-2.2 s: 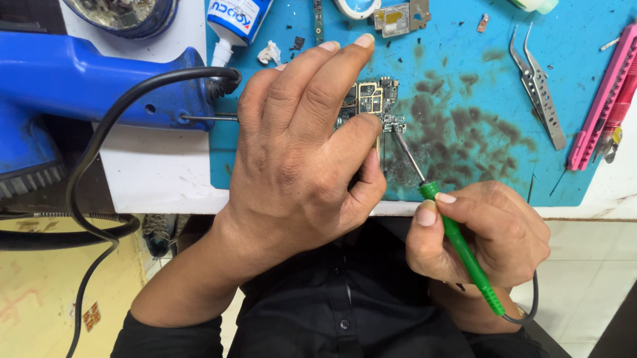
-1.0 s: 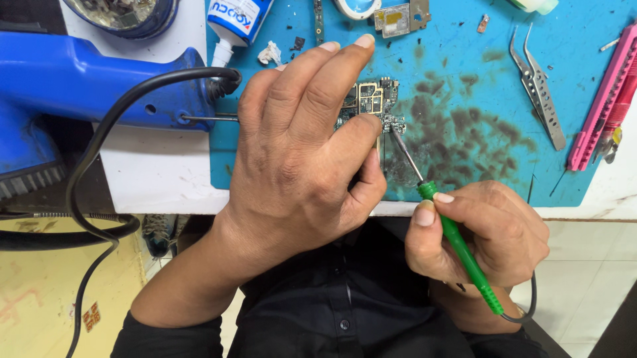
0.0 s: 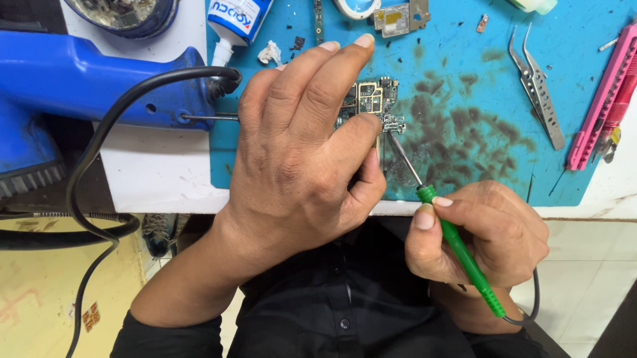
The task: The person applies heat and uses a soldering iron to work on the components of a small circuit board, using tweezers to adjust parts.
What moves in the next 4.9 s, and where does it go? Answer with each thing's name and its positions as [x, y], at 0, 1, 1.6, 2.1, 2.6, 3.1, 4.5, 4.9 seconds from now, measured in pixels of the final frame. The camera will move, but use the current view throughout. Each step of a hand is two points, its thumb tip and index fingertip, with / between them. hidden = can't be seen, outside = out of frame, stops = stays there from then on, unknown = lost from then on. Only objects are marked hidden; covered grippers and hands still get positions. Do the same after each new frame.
green soldering iron: [453, 238] [452, 237] [449, 233] [449, 233] [463, 240] [474, 232] [457, 227] [450, 231]
right hand: [426, 198]/[451, 199] [424, 197]/[449, 200] [423, 198]/[449, 198] [423, 195]/[450, 197] [437, 205]/[464, 203] [452, 194]/[476, 191] [431, 190]/[459, 194] [428, 192]/[453, 193]

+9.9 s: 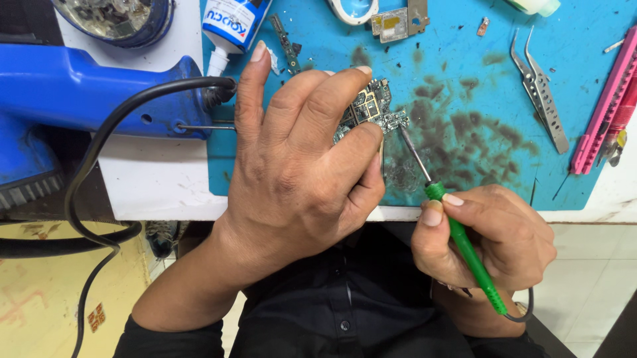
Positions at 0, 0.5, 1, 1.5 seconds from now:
left hand: [372, 149]/[364, 142] [370, 150]/[365, 141] [370, 150]/[368, 139] [356, 175]/[354, 164]

